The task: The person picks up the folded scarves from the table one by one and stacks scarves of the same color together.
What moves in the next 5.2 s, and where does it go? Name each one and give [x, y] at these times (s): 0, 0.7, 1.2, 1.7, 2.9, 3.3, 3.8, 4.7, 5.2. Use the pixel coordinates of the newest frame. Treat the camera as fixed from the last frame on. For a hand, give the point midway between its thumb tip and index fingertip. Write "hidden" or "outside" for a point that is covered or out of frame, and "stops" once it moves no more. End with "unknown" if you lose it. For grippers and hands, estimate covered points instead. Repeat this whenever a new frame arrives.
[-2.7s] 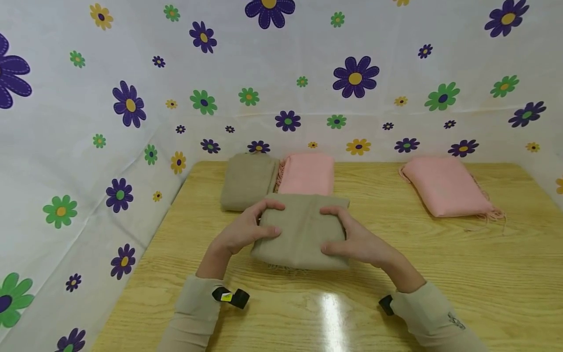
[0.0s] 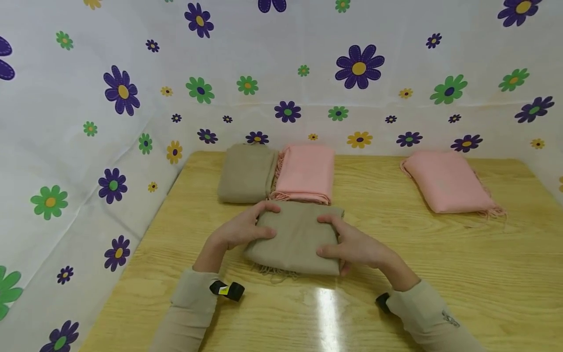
left hand: [270, 218] [270, 219] [269, 221] [261, 211] [257, 187] [261, 182] [271, 172] [287, 172] [291, 168]
right hand: [306, 230] [312, 232] [319, 228] [324, 222] [335, 200] [334, 190] [328, 181] [314, 174] [310, 169]

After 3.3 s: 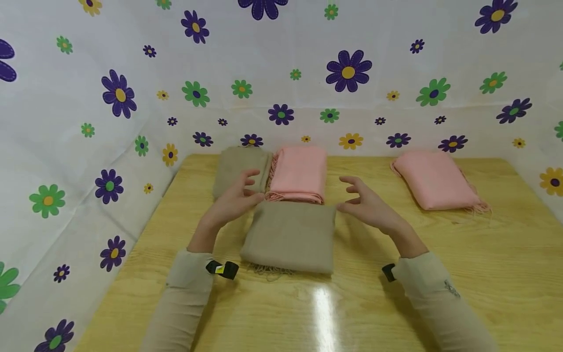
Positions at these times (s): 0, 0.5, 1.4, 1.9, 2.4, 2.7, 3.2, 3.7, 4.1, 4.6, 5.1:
left hand: [256, 182] [265, 172] [281, 173] [285, 169] [290, 172] stops
right hand: [327, 189] [320, 180] [307, 174] [304, 170] [300, 173] [300, 175] stops

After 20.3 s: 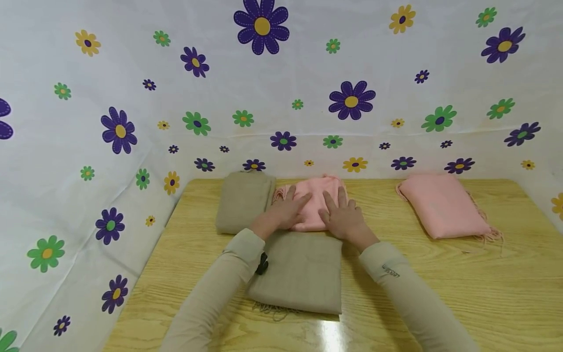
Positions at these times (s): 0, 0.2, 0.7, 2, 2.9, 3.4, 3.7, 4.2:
left hand: [298, 203] [297, 202] [297, 201] [300, 202] [289, 196] [289, 198] [289, 195] [292, 194]
right hand: [311, 198] [311, 199] [312, 199] [309, 201] [317, 196] [322, 196] [323, 193] [329, 188]

